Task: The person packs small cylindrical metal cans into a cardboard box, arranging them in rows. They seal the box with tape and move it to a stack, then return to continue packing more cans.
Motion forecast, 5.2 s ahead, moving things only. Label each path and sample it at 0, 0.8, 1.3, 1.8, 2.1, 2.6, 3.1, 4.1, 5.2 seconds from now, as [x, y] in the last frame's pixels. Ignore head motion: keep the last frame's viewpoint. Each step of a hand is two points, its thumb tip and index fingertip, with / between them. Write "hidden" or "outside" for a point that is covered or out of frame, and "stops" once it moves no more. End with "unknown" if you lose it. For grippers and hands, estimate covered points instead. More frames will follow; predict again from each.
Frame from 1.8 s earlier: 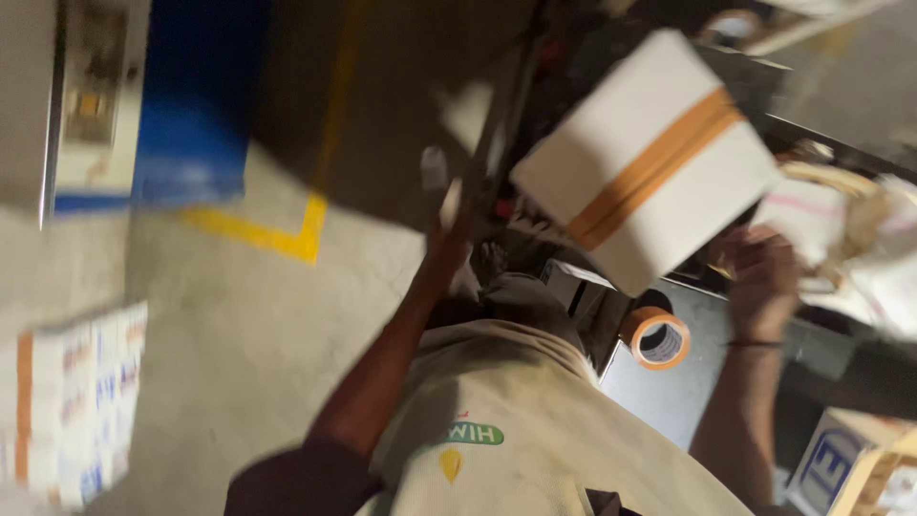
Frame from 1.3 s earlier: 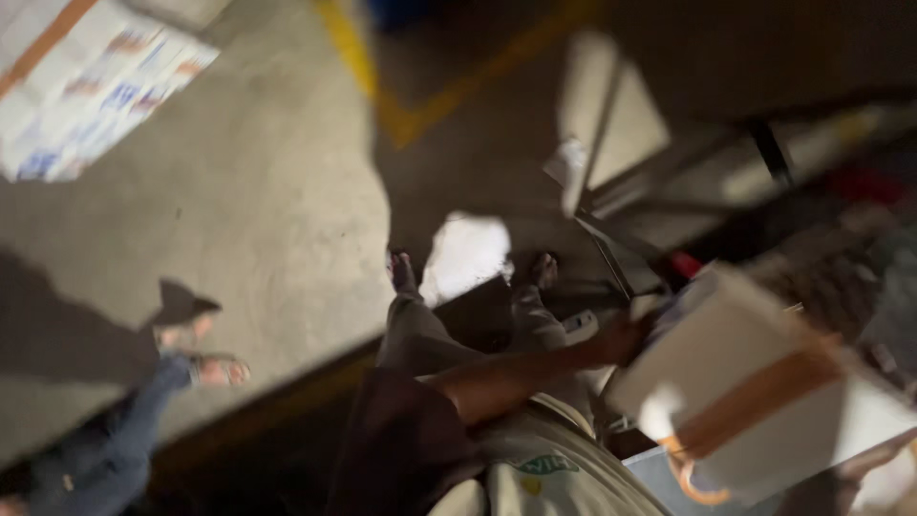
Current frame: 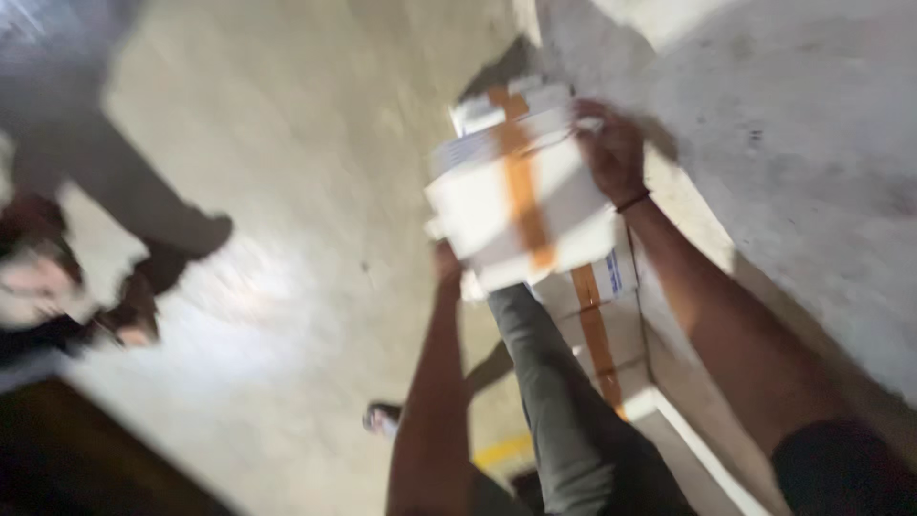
sealed white carton with brown tape: [523, 205] [510, 228] [510, 228] [510, 228] [510, 228] [510, 228] [510, 228] hidden hidden
bundle of clear plastic sleeves: [434, 229] outside outside outside outside outside outside outside outside
left hand: [501, 216]/[482, 196] outside outside outside outside outside outside outside outside
right hand: [557, 153]/[539, 111] outside outside outside outside outside outside outside outside

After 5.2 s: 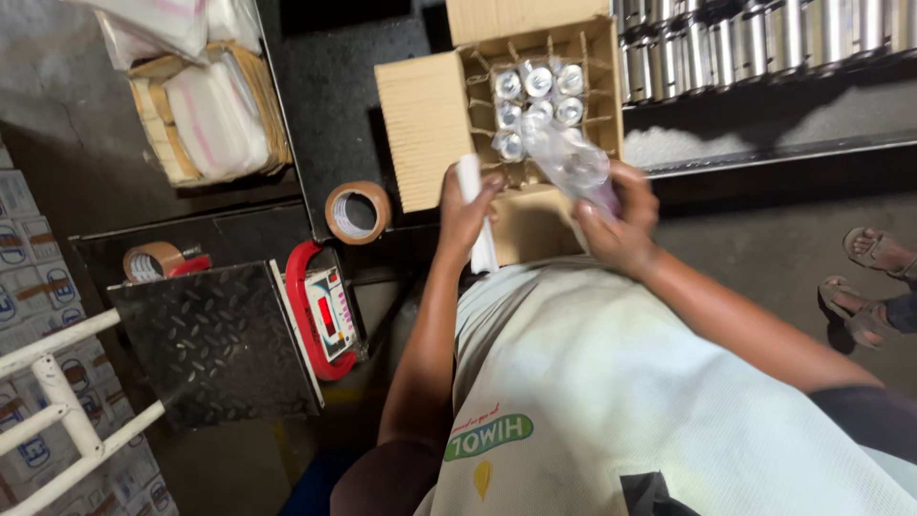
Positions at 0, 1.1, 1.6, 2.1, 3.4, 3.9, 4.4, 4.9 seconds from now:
bundle of clear plastic sleeves: [476, 212] [510, 139] [556, 175] [464, 225] [536, 151] [463, 229] [487, 223] [492, 192]
shiny metal cylinder: [585, 172] [497, 174] stops
shiny metal cylinder: hidden hidden [600, 154] [511, 182] hidden hidden hidden hidden
shiny metal cylinder: hidden hidden hidden hidden [691, 81] [536, 173] [484, 146] hidden
left hand: [495, 179]/[488, 166] [540, 141]/[530, 141] [563, 176]/[564, 166] [480, 198]/[488, 189] [559, 147]/[547, 140] [446, 183]/[461, 188] [488, 200]/[497, 190] [519, 162]/[515, 144]
right hand: [569, 202]/[575, 162] [753, 82]/[810, 52] [593, 179]/[580, 163] [512, 194]/[503, 160] [707, 91]/[700, 113] [523, 160]/[506, 153] [482, 158]/[476, 136] [571, 146]/[578, 141]

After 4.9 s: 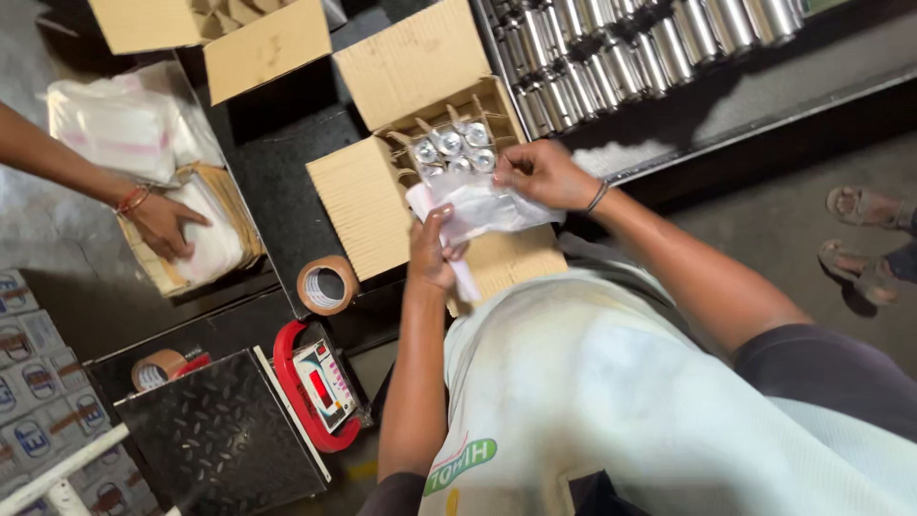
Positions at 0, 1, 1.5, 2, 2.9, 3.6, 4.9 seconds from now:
bundle of clear plastic sleeves: [441, 241] [469, 229] [494, 242] [508, 202] [451, 218] [460, 198] [433, 282]
shiny metal cylinder: hidden [478, 198] [504, 219] hidden hidden hidden [483, 219]
shiny metal cylinder: hidden hidden hidden hidden [528, 214] hidden [505, 182]
shiny metal cylinder: hidden hidden hidden hidden hidden [553, 183] [426, 190]
left hand: [458, 210]/[454, 194] [479, 220]/[483, 218] [506, 243]/[509, 250] [523, 200]/[528, 213] [472, 229]/[454, 231] [484, 203]/[476, 202] [418, 247]/[423, 250]
right hand: [495, 186]/[503, 180] [501, 215]/[496, 189] [497, 233]/[490, 211] [536, 167]/[530, 162] [534, 229]/[540, 197] [513, 205]/[518, 198] [424, 200]/[409, 172]

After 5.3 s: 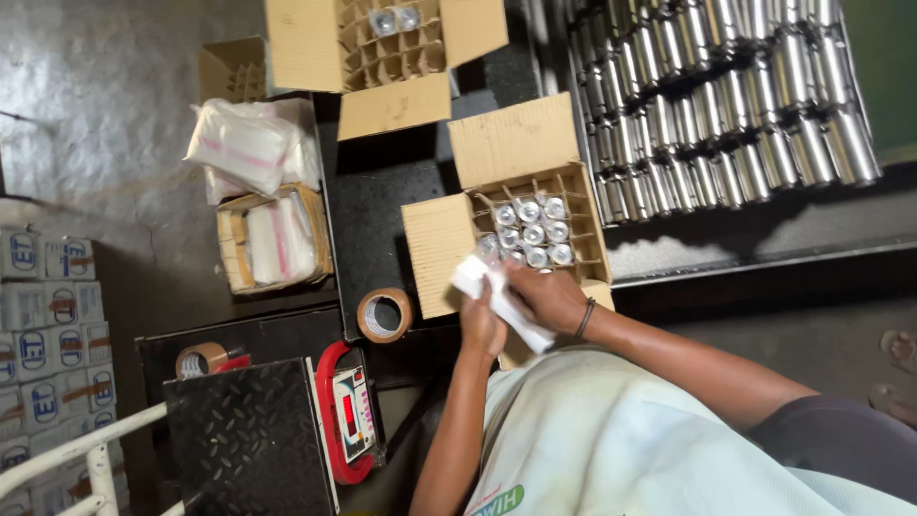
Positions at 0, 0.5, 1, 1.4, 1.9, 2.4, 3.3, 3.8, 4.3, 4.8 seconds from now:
bundle of clear plastic sleeves: [502, 301] [502, 262] [520, 264] [479, 317] [493, 328] [488, 329] [492, 262] [526, 263] [524, 268] [565, 274]
shiny metal cylinder: hidden hidden [565, 259] [495, 224] [484, 234] [481, 217] [484, 224] stops
shiny metal cylinder: hidden hidden hidden hidden hidden hidden hidden hidden [606, 214] [602, 263]
left hand: [483, 281]/[486, 265] [524, 266]/[513, 259] [539, 259]/[533, 254] [464, 274]/[472, 283] [492, 297]/[494, 294] [483, 294]/[485, 284] [515, 257]/[507, 259] [544, 257]/[538, 259] [541, 262]/[533, 267] [569, 268]/[571, 257]
right hand: [517, 278]/[513, 265] [582, 236]/[598, 193] [593, 255]/[589, 259] [502, 238]/[496, 227] [491, 244]/[486, 232] [477, 226]/[475, 217] [711, 136]/[783, 94] [615, 209]/[627, 189] [607, 238]/[597, 204] [603, 268]/[606, 247]

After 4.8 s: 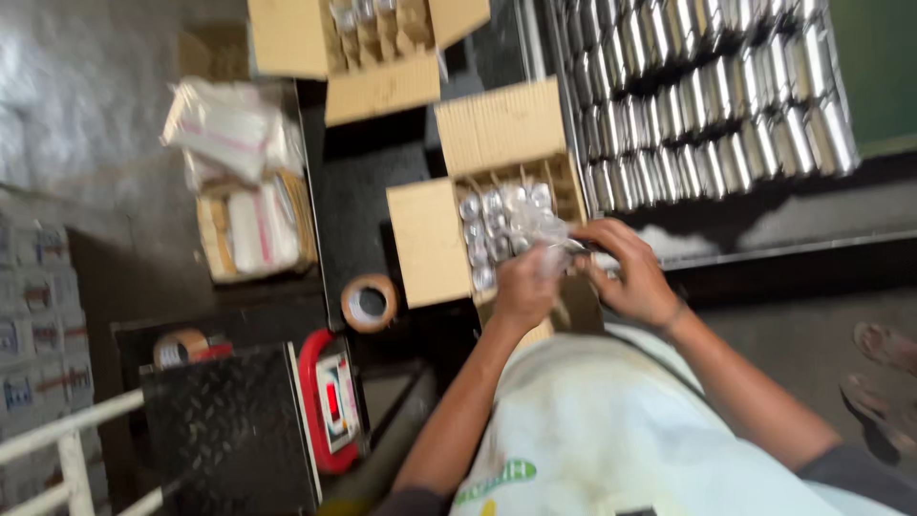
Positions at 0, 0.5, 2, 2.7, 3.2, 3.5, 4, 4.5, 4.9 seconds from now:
bundle of clear plastic sleeves: [549, 261] [473, 314] [501, 245] [474, 311] [520, 295] [548, 266] [518, 233] [518, 234] [485, 283]
shiny metal cylinder: [585, 249] [455, 188] [466, 189] stops
shiny metal cylinder: hidden hidden [719, 114] [540, 196] [490, 181] stops
shiny metal cylinder: hidden hidden hidden hidden hidden hidden hidden [596, 226] [561, 248]
left hand: [553, 255]/[555, 244] [464, 271]/[470, 281] [513, 240]/[504, 235] [470, 273]/[475, 273] [504, 260]/[514, 245] [535, 240]/[539, 221] [540, 241]/[531, 248] [535, 237]/[533, 235] [482, 249]/[492, 258]
right hand: [586, 255]/[589, 235] [472, 207]/[473, 183] [699, 127]/[716, 139] [535, 216]/[546, 187] [528, 253]/[532, 248] [566, 238]/[572, 234] [609, 212]/[617, 172] [611, 214]/[602, 225] [556, 246]/[555, 224]

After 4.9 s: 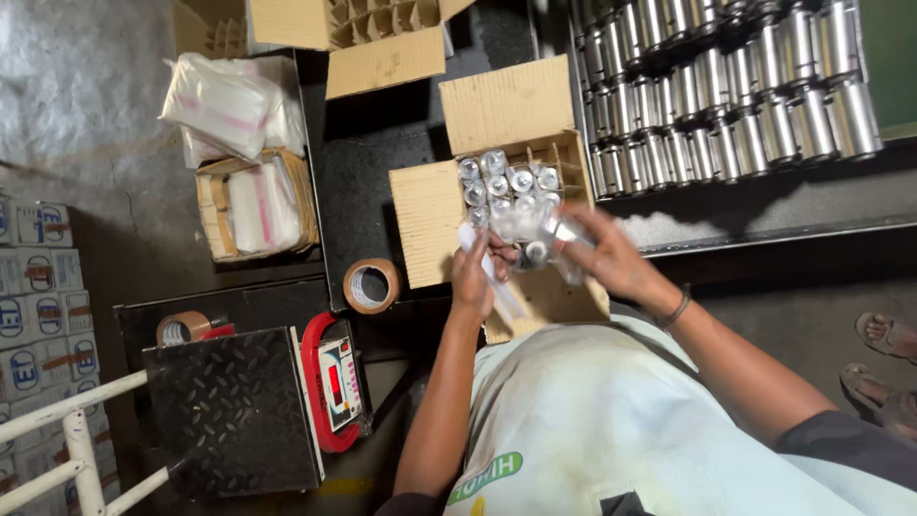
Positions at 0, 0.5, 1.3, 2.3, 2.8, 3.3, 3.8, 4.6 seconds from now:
open cardboard box with dividers: [523, 204] [523, 204] [523, 204] [523, 204] [523, 204] [523, 204] [523, 204] [554, 205]
bundle of clear plastic sleeves: [487, 267] [503, 271] [531, 222] [495, 285] [540, 243] [519, 233] [519, 207] hidden
shiny metal cylinder: [565, 232] [519, 157] stops
shiny metal cylinder: hidden hidden hidden [602, 151] [545, 154] stops
shiny metal cylinder: hidden hidden hidden hidden hidden hidden [560, 223] [586, 249]
left hand: [485, 232]/[494, 242] [500, 241]/[496, 228] [547, 221]/[539, 221] [495, 232]/[499, 241] [529, 227]/[535, 226] [516, 222]/[506, 241] [561, 231]/[563, 242] [416, 252]/[423, 253]
right hand: [560, 230]/[560, 207] [537, 214]/[543, 204] [598, 202]/[608, 158] [577, 175]/[590, 148] [552, 242]/[556, 231] [623, 156]/[649, 127] [579, 246]/[576, 226] [586, 253]/[602, 246]

